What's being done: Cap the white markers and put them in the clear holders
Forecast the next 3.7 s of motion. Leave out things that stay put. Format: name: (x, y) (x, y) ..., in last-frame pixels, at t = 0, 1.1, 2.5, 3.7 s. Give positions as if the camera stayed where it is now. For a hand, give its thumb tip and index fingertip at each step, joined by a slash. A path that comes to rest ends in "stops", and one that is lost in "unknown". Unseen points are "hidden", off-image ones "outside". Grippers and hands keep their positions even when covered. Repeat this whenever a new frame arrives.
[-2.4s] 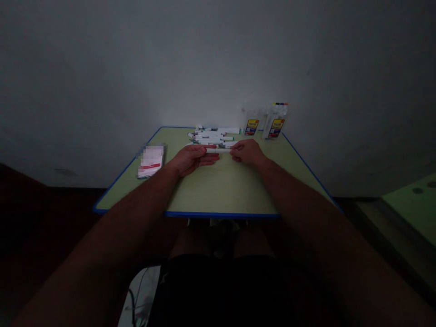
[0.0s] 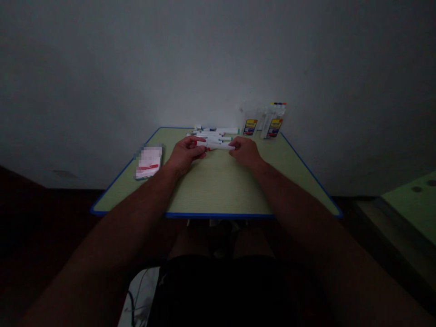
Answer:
white marker with dark red ends: (215, 145) (213, 144) (217, 142) (239, 131)
left hand: (207, 149)/(203, 142) (210, 153)/(209, 148) (206, 151)/(206, 147) (212, 161)/(212, 150)
right hand: (232, 152)/(229, 147) (226, 149)/(223, 148) (232, 135)/(235, 135) (255, 124)/(256, 121)

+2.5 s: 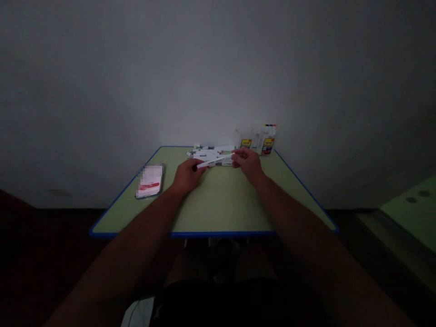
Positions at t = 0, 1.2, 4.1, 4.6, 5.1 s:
white marker with dark red ends: (215, 160) (236, 150) hidden hidden hidden
left hand: (205, 169)/(205, 165) (211, 178)/(211, 167) (213, 181)/(213, 171) stops
right hand: (229, 154)/(232, 153) (250, 143)/(251, 141) unknown

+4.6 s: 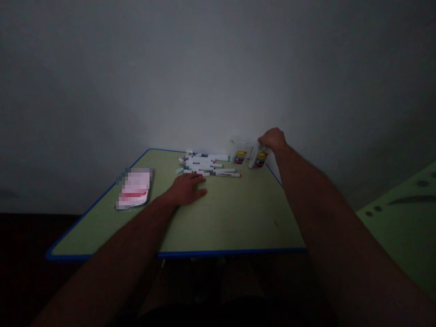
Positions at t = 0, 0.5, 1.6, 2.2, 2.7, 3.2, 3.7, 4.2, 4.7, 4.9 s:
left hand: (206, 191)/(205, 180) (206, 190)/(204, 180) (192, 180)/(191, 179) (193, 182)/(193, 178) (194, 182)/(193, 177) (194, 183)/(193, 177) (195, 185)/(193, 178) (198, 186)/(201, 169) (198, 184)/(202, 172) (200, 183)/(201, 174)

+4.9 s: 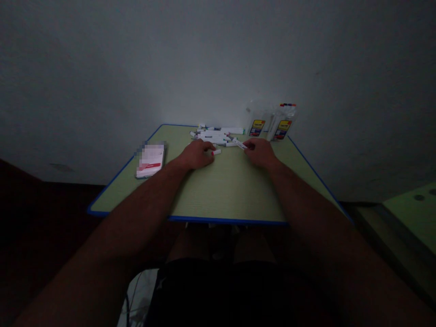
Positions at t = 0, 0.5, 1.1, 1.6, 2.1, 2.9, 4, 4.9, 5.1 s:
left hand: (212, 157)/(214, 149) (216, 155)/(213, 154) (210, 150)/(212, 147) stops

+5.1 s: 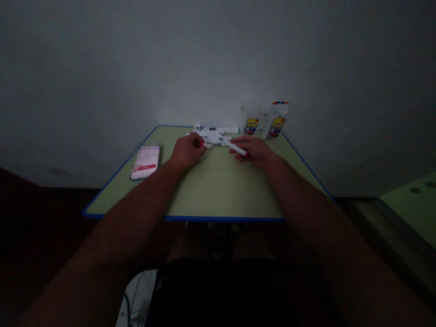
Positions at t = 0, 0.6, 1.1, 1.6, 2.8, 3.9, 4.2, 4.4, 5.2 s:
right hand: (236, 146)/(231, 142) (233, 147)/(235, 144) (236, 148)/(231, 145) (235, 147)/(231, 145) (235, 147)/(232, 146) (236, 150)/(234, 151) (236, 148)/(236, 149) (235, 150)/(235, 151) (233, 151)/(235, 153)

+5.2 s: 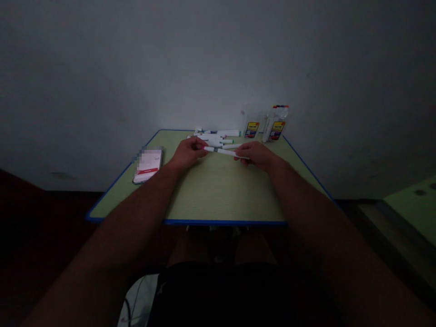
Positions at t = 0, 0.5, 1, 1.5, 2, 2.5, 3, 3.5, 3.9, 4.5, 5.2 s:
white marker with pink end: (231, 153) (231, 155) (231, 155) (230, 146) (229, 146) (230, 147) (232, 150) (230, 151) (228, 152) (225, 150) (222, 148)
white and pink marker cap: (208, 149) (211, 151) (211, 151) (208, 149) (207, 150) (208, 148) (212, 148) (210, 149) (207, 151) (203, 148) (200, 147)
right hand: (234, 154)/(236, 156) (235, 155)/(235, 157) (232, 156)/(235, 157) (234, 147)/(236, 143) (231, 151)/(231, 143) (235, 152)/(234, 145) (236, 156)/(233, 151) (235, 156)/(233, 152) (233, 157)/(232, 153) (233, 152)/(234, 148) (234, 151)/(233, 148)

